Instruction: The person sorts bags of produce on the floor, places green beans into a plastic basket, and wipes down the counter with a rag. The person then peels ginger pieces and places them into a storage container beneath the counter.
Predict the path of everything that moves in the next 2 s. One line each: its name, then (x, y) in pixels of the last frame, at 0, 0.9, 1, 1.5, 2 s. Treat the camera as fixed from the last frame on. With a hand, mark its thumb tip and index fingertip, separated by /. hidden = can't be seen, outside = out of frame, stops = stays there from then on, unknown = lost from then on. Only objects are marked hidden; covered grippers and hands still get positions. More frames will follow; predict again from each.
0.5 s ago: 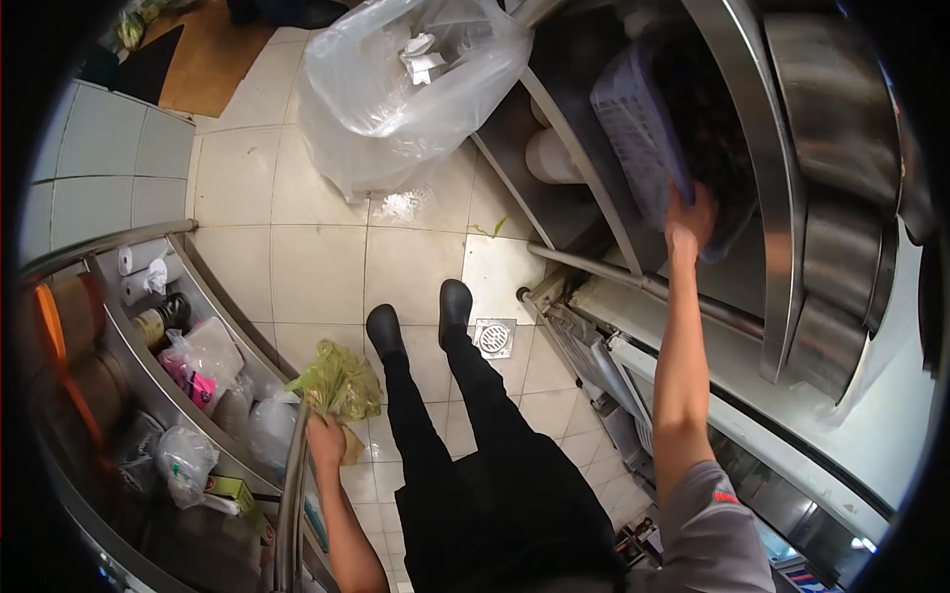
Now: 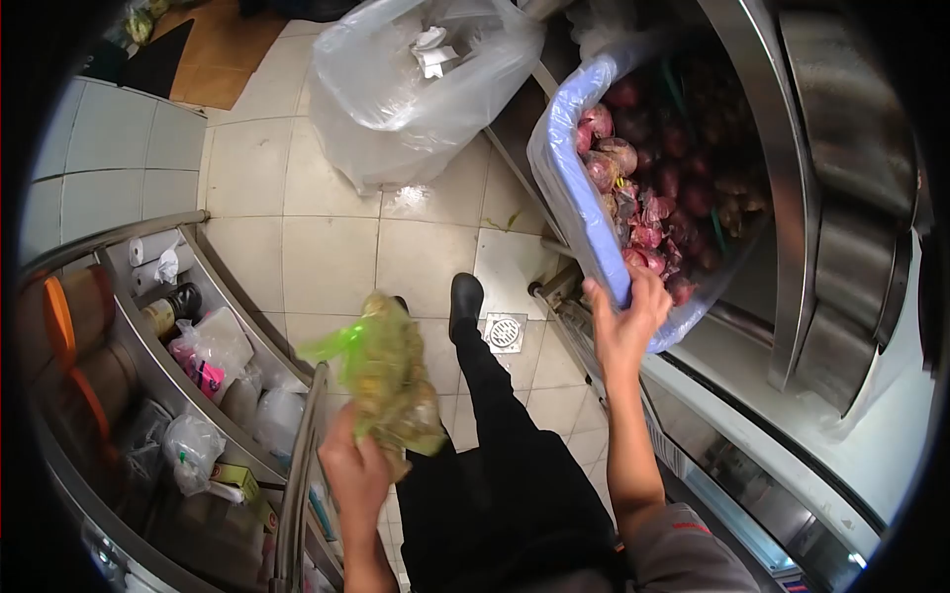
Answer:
blue plastic basket of red onions: (653, 185) (648, 184) (648, 184) (648, 184) (680, 157)
green plastic bag of ginger: (386, 378) (702, 227) (716, 201) hidden hidden
small piece of ginger: hidden (542, 441) (514, 435) hidden hidden
left hand: (367, 429)/(366, 405) (628, 441)/(666, 402) (605, 429)/(634, 388) (565, 410)/(565, 371) (680, 232)/(628, 197)
right hand: (607, 288)/(634, 266) (739, 262)/(712, 225) (760, 238)/(745, 202) (668, 289)/(690, 257) (661, 248)/(675, 226)

